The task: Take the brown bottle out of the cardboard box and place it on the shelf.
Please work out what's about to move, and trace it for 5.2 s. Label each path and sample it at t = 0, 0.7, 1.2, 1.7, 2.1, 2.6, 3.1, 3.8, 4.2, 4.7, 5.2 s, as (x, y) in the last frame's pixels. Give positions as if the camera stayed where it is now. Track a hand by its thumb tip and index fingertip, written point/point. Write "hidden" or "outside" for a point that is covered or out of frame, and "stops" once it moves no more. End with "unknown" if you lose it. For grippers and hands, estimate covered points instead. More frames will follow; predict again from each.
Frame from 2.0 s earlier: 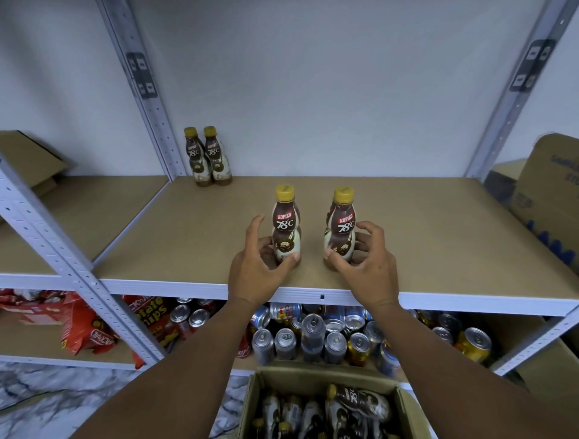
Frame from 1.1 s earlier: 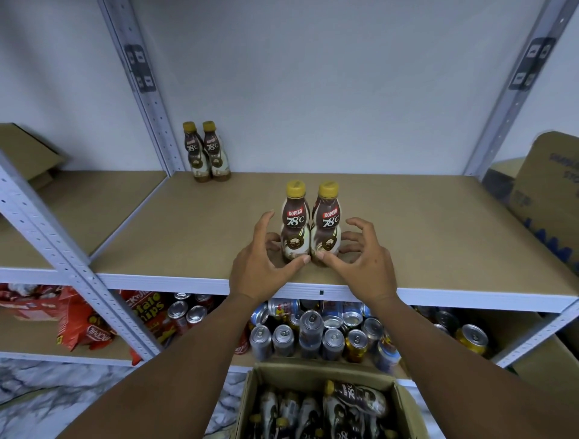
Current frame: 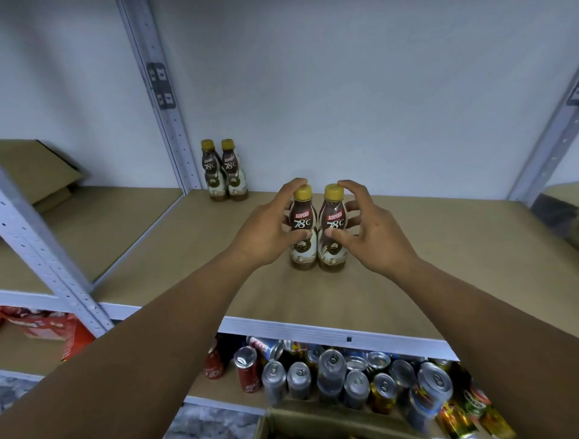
brown coffee bottle with yellow cap: (303, 228) (290, 184) (288, 177) (288, 176) (288, 176) stops
brown coffee bottle with yellow cap: (332, 228) (313, 183) (311, 176) (311, 176) (310, 175) (305, 173) stops
left hand: (311, 234)/(305, 180) (294, 183)/(289, 143) (291, 176)/(285, 137) (291, 176)/(285, 137) (291, 176)/(285, 138) (294, 193)/(263, 155) (304, 291)/(293, 289) outside outside outside outside
right hand: (327, 231)/(338, 182) (306, 179)/(315, 144) (304, 173)/(312, 139) (303, 172)/(312, 138) (304, 173)/(311, 138) (307, 197)/(330, 167) (335, 293)/(348, 286) outside outside outside outside

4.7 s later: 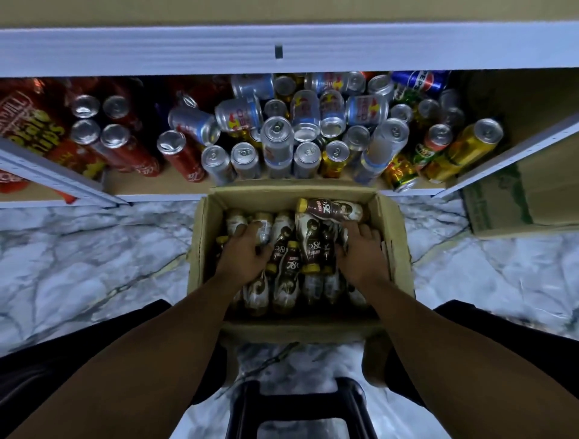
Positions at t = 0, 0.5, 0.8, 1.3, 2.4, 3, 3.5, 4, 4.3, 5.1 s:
brown coffee bottle with yellow cap: hidden (255, 247) (274, 255) (243, 206) outside outside outside outside outside outside
brown coffee bottle with yellow cap: hidden (359, 259) (356, 259) (362, 226) outside outside outside outside outside outside
left hand: (269, 246)/(260, 224) (267, 254)/(251, 221) (288, 255)/(282, 247) (270, 184)/(254, 189) unknown
right hand: (341, 250)/(346, 226) (344, 254)/(352, 253) (343, 245)/(348, 248) (339, 186)/(350, 192) unknown

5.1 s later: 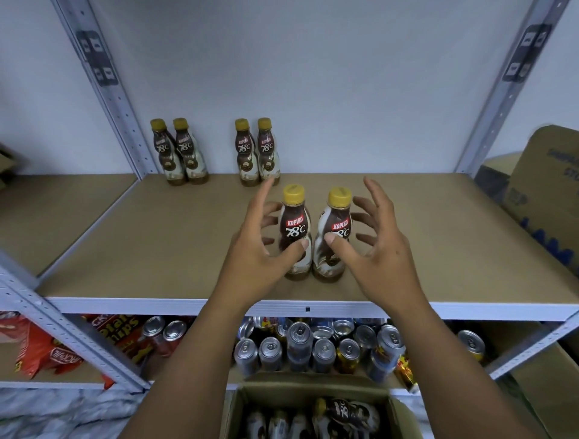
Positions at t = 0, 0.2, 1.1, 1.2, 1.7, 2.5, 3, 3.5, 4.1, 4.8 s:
brown coffee bottle with yellow cap: (295, 233) (295, 233) (320, 197) (324, 188) (325, 157) stops
brown coffee bottle with yellow cap: (333, 234) (333, 235) (349, 197) (352, 187) (349, 157) stops
left hand: (304, 241)/(269, 177) (306, 241)/(296, 181) (326, 201)/(328, 151) (330, 190)/(332, 142) (330, 159)/(331, 119) (330, 155)/(330, 115) (329, 155)/(327, 115) (332, 161)/(314, 117) (329, 247)/(314, 236) outside
right hand: (328, 237)/(369, 179) (325, 243)/(340, 186) (345, 201)/(362, 151) (349, 191)/(363, 144) (348, 159)/(360, 120) (347, 156)/(361, 116) (347, 155)/(363, 116) (345, 165)/(375, 122) (339, 249)/(342, 232) outside

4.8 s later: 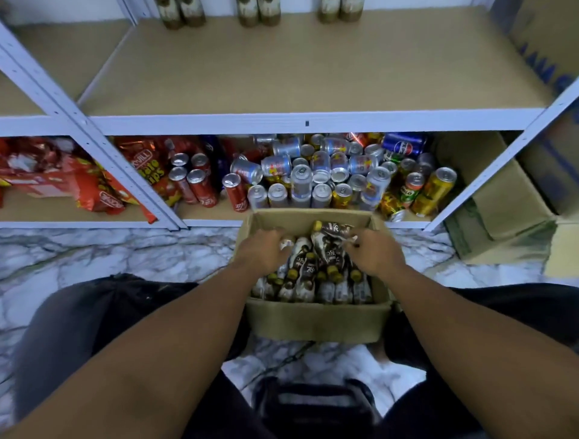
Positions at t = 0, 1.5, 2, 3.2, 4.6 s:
brown coffee bottle with yellow cap: hidden (274, 255) (273, 213) (245, 114) (290, 41)
brown coffee bottle with yellow cap: hidden (326, 229) (328, 213) (392, 114) (360, 39)
left hand: (289, 246)/(286, 237) (283, 247)/(278, 242) (288, 196)/(281, 191) (279, 42)/(256, 15) outside
right hand: (342, 239)/(349, 240) (322, 225)/(330, 219) (327, 202)/(334, 192) (375, 50)/(412, 8) outside

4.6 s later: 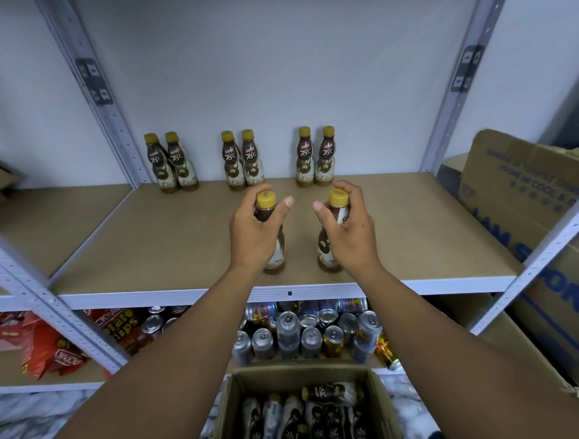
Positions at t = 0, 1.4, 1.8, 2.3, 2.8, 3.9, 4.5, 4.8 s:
brown coffee bottle with yellow cap: (270, 233) (270, 230) (270, 232) (270, 232) (271, 231) (284, 231) (285, 231) (312, 219)
brown coffee bottle with yellow cap: (333, 232) (329, 228) (330, 228) (329, 228) (327, 228) (313, 230) (314, 230) (341, 219)
left hand: (289, 199)/(275, 189) (288, 252)/(246, 216) (283, 252)/(247, 216) (282, 253)/(246, 216) (280, 252)/(253, 210) (289, 234)/(265, 178) (291, 240)/(284, 190) (317, 225)/(313, 178)
right hand: (317, 204)/(331, 186) (308, 254)/(349, 213) (312, 252)/(348, 216) (317, 252)/(349, 215) (319, 252)/(345, 213) (312, 231)/(341, 180) (310, 240)/(323, 189) (335, 226)/(349, 177)

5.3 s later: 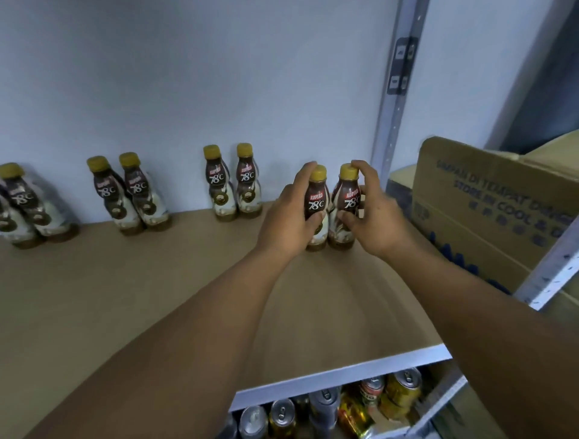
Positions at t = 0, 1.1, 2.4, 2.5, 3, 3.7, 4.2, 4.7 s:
brown coffee bottle with yellow cap: (315, 208) (325, 174) (326, 173) (326, 173) (326, 173) (326, 173) hidden hidden
brown coffee bottle with yellow cap: (345, 207) (349, 172) (349, 171) (349, 171) (349, 171) (349, 171) hidden hidden
left hand: (320, 213)/(313, 162) (331, 176)/(325, 135) (331, 192)/(308, 141) (324, 207)/(304, 163) (260, 358)/(248, 337) outside outside outside
right hand: (343, 215)/(351, 164) (349, 174)/(360, 132) (344, 192)/(375, 156) (344, 209)/(358, 183) (303, 346)/(309, 329) outside outside outside

